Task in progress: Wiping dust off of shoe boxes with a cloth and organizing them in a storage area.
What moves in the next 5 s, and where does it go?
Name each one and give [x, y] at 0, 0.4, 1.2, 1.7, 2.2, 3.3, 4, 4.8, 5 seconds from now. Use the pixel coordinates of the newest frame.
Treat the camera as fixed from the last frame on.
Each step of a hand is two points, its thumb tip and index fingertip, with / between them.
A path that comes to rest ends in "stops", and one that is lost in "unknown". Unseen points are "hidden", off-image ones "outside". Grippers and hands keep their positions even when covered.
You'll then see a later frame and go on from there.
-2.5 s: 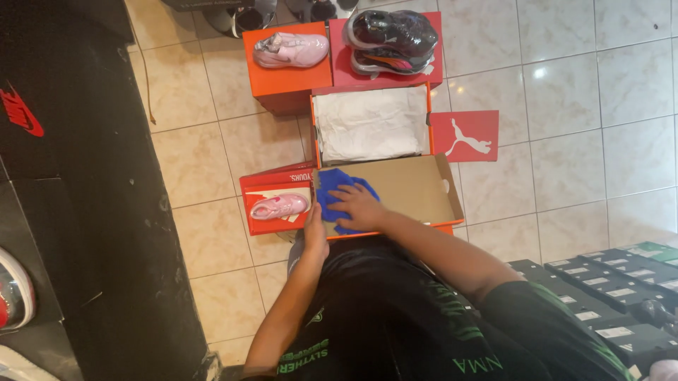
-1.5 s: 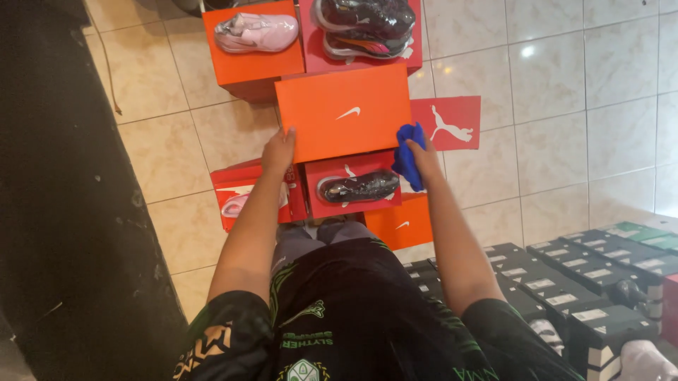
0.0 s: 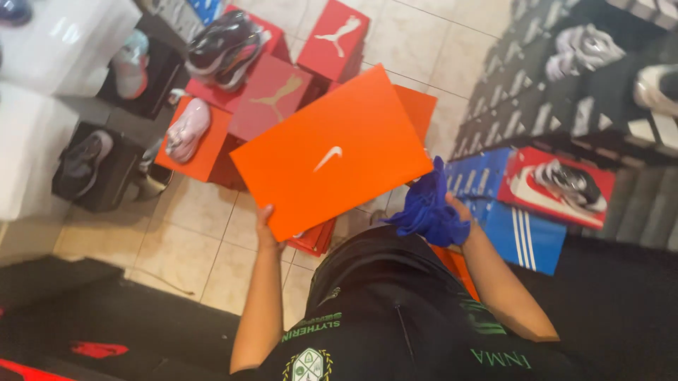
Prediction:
blue cloth: [429, 212] [483, 266] [490, 342] [478, 369] [378, 349] [417, 290] stops
orange Nike shoe box: [332, 153] [391, 194] [501, 222] [559, 344] [488, 335] [472, 288] [465, 287] stops
left hand: [270, 204]/[267, 190] [330, 185]/[332, 146] [469, 125]/[481, 116] [518, 347]/[504, 297] [483, 333]/[475, 311] [442, 266]/[434, 252] [434, 259]/[424, 253] stops
right hand: [450, 193]/[423, 194] [510, 241]/[484, 220] [515, 321]/[511, 298] [530, 380]/outside [406, 363]/[395, 363] [433, 290]/[431, 297] [427, 289]/[426, 295] stops

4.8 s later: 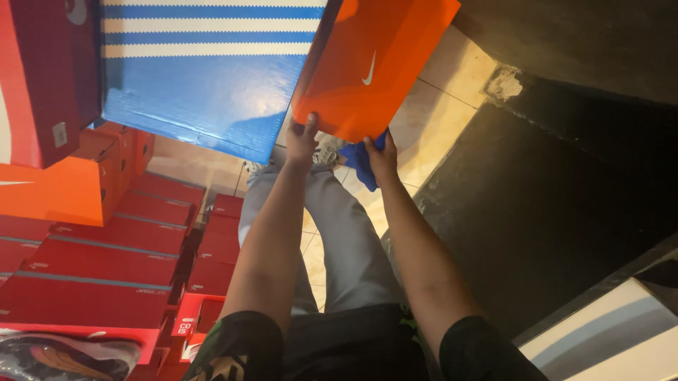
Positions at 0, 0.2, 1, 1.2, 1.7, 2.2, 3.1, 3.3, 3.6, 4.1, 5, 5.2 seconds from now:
blue cloth: [362, 161] [361, 161] [403, 197] [409, 330] outside [6, 353] outside outside outside outside outside outside
orange Nike shoe box: [373, 66] [371, 66] [379, 42] stops
orange Nike shoe box: [32, 187] [32, 187] [32, 187] [32, 187] [32, 187] [32, 187] [28, 188] [28, 184] outside outside outside outside
left hand: [312, 110]/[301, 108] [312, 111]/[302, 108] [295, 184]/[293, 175] [262, 275]/[265, 256] outside outside [85, 226]/[118, 213] [88, 221]/[111, 214] [45, 252]/[93, 243] outside outside outside
right hand: [363, 135]/[380, 122] [363, 134]/[381, 121] [414, 183]/[413, 176] [446, 317]/[412, 274] unknown

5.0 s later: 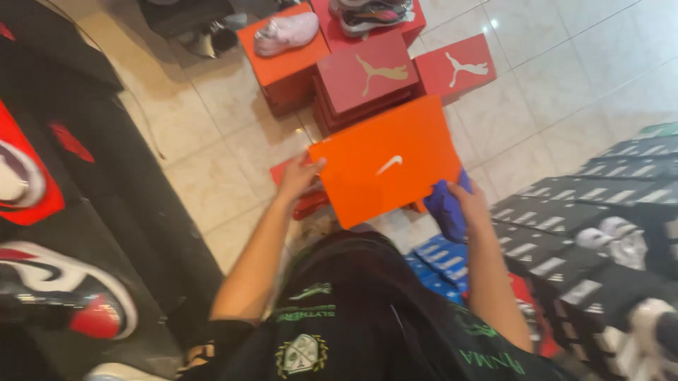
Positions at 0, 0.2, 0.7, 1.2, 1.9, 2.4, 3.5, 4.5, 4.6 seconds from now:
blue cloth: [447, 206] [441, 199] [377, 209] [381, 170] [365, 81] [307, 153] [355, 39] [391, 17] [376, 10]
orange Nike shoe box: [388, 163] [380, 155] [334, 154] [338, 122] [358, 61] stops
left hand: [330, 160]/[313, 149] [327, 153]/[312, 146] [275, 136]/[273, 127] [280, 102]/[274, 98] [306, 64]/[295, 68] [266, 76]/[269, 79] [317, 32]/[323, 32] [337, 33]/[342, 31] [334, 36]/[337, 41]
right hand: [441, 183]/[450, 174] [438, 176]/[445, 169] [380, 183]/[395, 179] [381, 141]/[399, 138] [371, 71]/[397, 73] [328, 153]/[328, 145] [337, 34]/[357, 30] [370, 15]/[387, 5] [357, 5]/outside

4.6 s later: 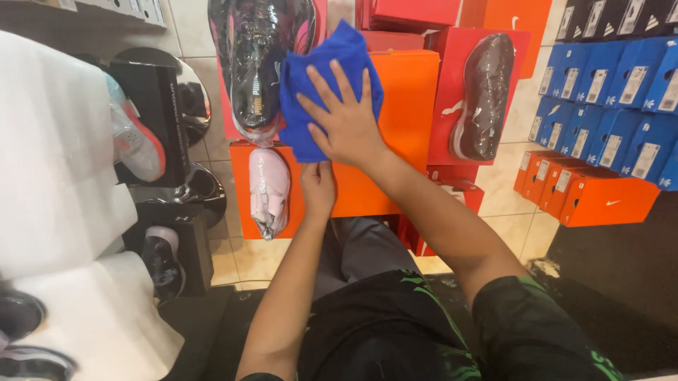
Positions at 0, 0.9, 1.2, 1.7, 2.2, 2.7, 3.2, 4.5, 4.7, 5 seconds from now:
blue cloth: [328, 93] [417, 90] [331, 106] [342, 129] [374, 151] [415, 155] [424, 170] [409, 176] [355, 172] [417, 145]
left hand: [325, 158]/[329, 151] [331, 152]/[322, 131] [326, 156]/[322, 141] [326, 154]/[325, 139] [330, 151]/[321, 129] [336, 149]/[327, 124] [334, 149]/[321, 119] [337, 149]/[328, 124] [337, 149]/[331, 127] [341, 152]/[333, 128]
right hand: [312, 123]/[302, 88] [392, 107]/[403, 70] [312, 133]/[304, 105] [336, 154]/[322, 128] [358, 173]/[358, 140] [386, 177]/[394, 144] [399, 189]/[406, 159] [381, 187]/[393, 156] [333, 192]/[334, 160] [389, 161]/[403, 127]

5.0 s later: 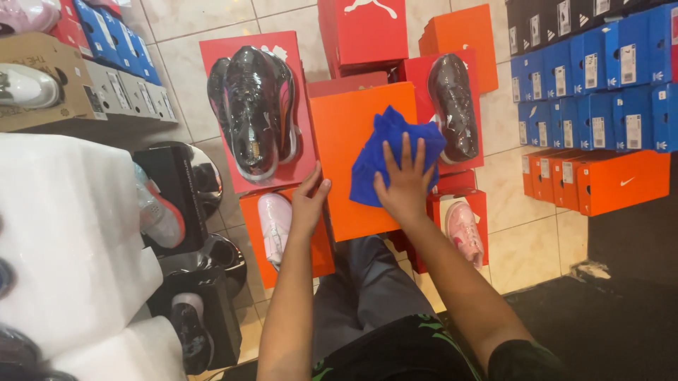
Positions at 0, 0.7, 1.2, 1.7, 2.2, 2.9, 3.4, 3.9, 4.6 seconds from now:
blue cloth: [395, 157] [343, 119] [368, 97] [387, 183] [381, 164] [405, 146] [400, 102] [415, 185] [418, 200]
left hand: [331, 181]/[320, 163] [332, 188]/[322, 174] [329, 185]/[318, 168] [332, 191]/[320, 164] [340, 189]/[325, 164] [344, 185]/[323, 165] [345, 186]/[326, 167] [349, 184]/[330, 165] [351, 182]/[333, 161]
right hand: [375, 177]/[378, 144] [331, 141]/[322, 110] [349, 116]/[344, 87] [373, 201]/[365, 174] [369, 187]/[362, 159] [400, 141]/[407, 124] [406, 96]/[399, 90] [414, 174]/[412, 165] [415, 190]/[411, 178]

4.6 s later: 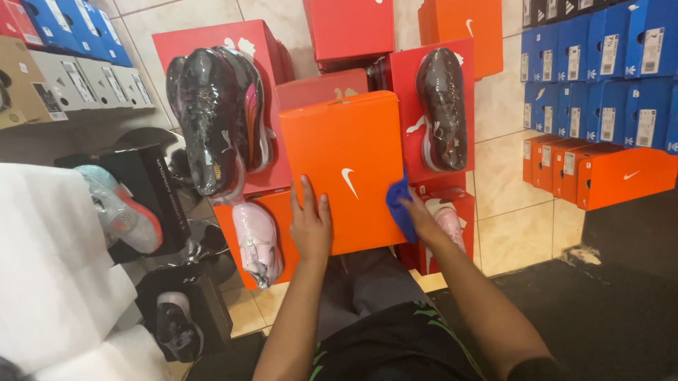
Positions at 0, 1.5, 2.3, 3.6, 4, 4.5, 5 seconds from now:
blue cloth: [400, 207] [410, 246] [390, 246] [420, 238] [340, 189] [321, 219] [300, 167]
left hand: [325, 196]/[304, 174] [324, 195]/[301, 175] [323, 194]/[301, 174] [324, 196]/[300, 175] [307, 210]/[294, 183] [349, 249]/[322, 225] [317, 194]/[292, 171]
right hand: [397, 198]/[395, 182] [405, 226]/[391, 209] [384, 215]/[379, 200] [395, 222]/[423, 200] [329, 222]/[328, 188] [359, 186]/[380, 148] [358, 186]/[384, 146]

